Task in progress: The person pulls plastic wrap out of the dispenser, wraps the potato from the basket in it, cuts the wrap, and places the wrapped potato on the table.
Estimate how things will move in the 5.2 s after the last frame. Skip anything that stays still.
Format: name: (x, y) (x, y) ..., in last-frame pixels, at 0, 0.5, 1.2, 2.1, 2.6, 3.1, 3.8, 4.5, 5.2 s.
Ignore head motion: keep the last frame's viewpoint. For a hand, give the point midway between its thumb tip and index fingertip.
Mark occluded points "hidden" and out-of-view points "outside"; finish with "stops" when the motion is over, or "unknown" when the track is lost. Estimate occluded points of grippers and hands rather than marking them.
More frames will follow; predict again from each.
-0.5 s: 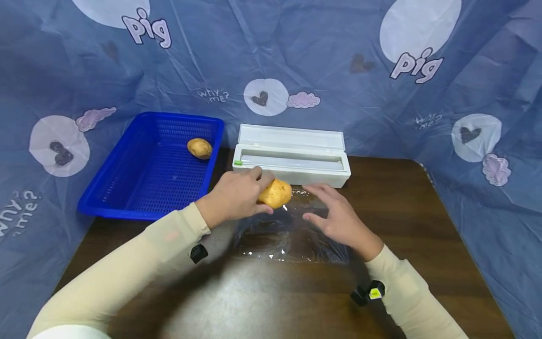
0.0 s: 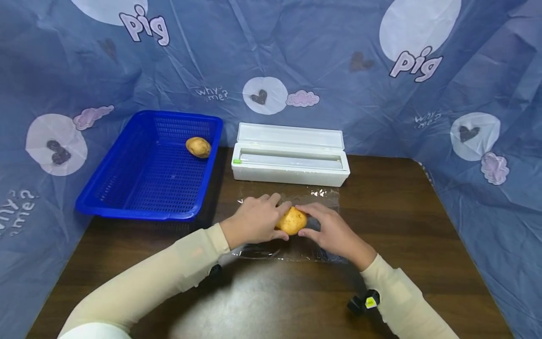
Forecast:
left hand: (286, 217) (291, 225) (292, 226) (256, 254) (250, 247) (256, 240) (261, 238) (258, 242) (258, 243)
right hand: (293, 218) (296, 224) (298, 225) (312, 256) (314, 252) (316, 252) (317, 247) (305, 249) (303, 250)

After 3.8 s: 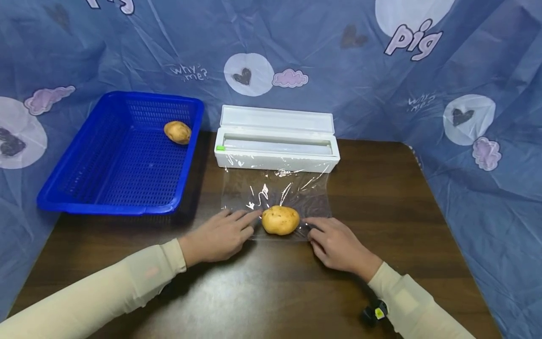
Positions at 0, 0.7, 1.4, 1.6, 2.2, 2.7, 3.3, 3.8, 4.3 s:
left hand: (247, 231) (244, 235) (244, 235) (253, 243) (262, 232) (263, 231) (260, 229) (261, 224) (263, 222)
right hand: (306, 238) (293, 240) (291, 241) (290, 242) (294, 237) (294, 236) (292, 228) (292, 226) (292, 223)

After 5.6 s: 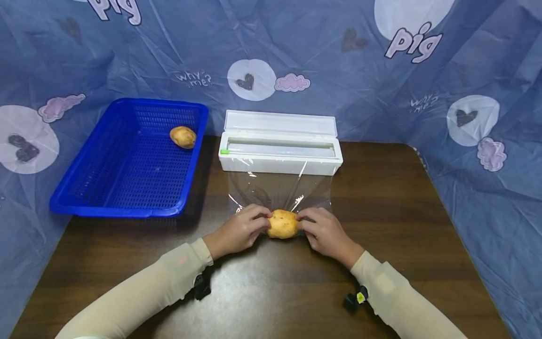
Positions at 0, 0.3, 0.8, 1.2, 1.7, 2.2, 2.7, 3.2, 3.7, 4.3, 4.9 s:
yellow potato: (282, 224) (283, 223) (283, 224) (284, 221) (283, 219) (282, 217) (282, 214) (281, 210) (282, 205) (281, 199) (282, 199)
clear plastic wrap sheet: (280, 200) (281, 199) (281, 199) (281, 199) (281, 197) (281, 196) (282, 194) (281, 192) stops
left hand: (267, 224) (267, 222) (269, 232) (271, 228) (270, 223) (270, 221) (270, 217) (268, 211) (271, 202) (270, 193) (271, 193)
right hand: (296, 225) (295, 226) (291, 230) (292, 225) (291, 222) (291, 220) (291, 216) (289, 209) (290, 203) (289, 195) (288, 187)

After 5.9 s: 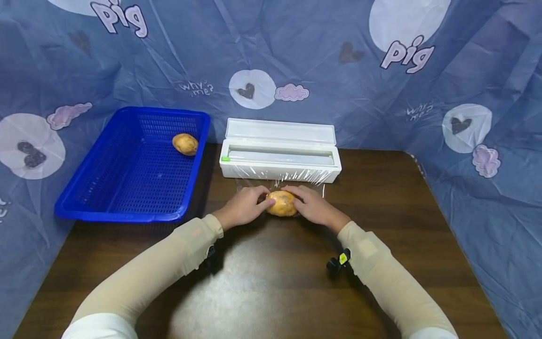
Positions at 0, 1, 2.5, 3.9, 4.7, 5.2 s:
yellow potato: (282, 203) (285, 201) (280, 194) (268, 192) stops
clear plastic wrap sheet: (281, 191) (280, 192) (275, 190) (238, 192) stops
left hand: (271, 197) (280, 201) (277, 192) (240, 161) (233, 164) (232, 164)
right hand: (284, 193) (285, 189) (279, 188) (253, 159) (228, 160) (232, 161)

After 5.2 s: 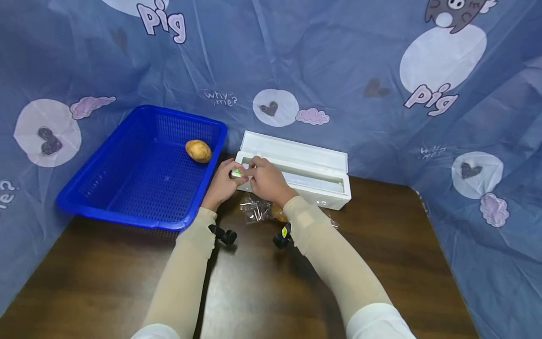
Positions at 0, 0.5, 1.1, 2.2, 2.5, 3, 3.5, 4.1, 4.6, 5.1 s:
green slide cutter: (237, 173) (239, 172) (240, 171) (257, 174) (270, 176) (280, 178) (290, 179) (314, 184) (322, 187) hidden
right hand: (246, 173) (248, 174) (249, 173) (264, 177) (276, 178) (284, 180) (297, 183) (318, 188) (325, 190) (317, 188)

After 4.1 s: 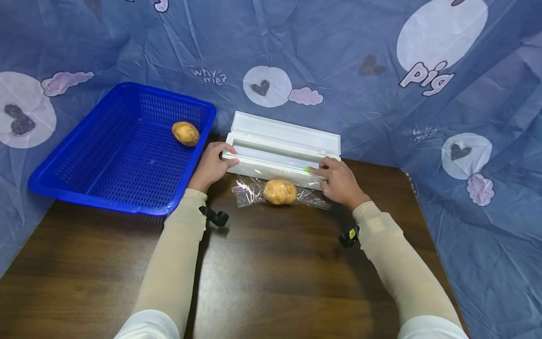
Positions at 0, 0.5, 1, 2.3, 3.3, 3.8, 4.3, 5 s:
green slide cutter: (307, 169) (315, 171) hidden hidden hidden (341, 172) stops
right hand: (311, 172) (318, 175) (310, 172) (319, 170) (334, 174) (330, 178) (327, 178) (325, 179)

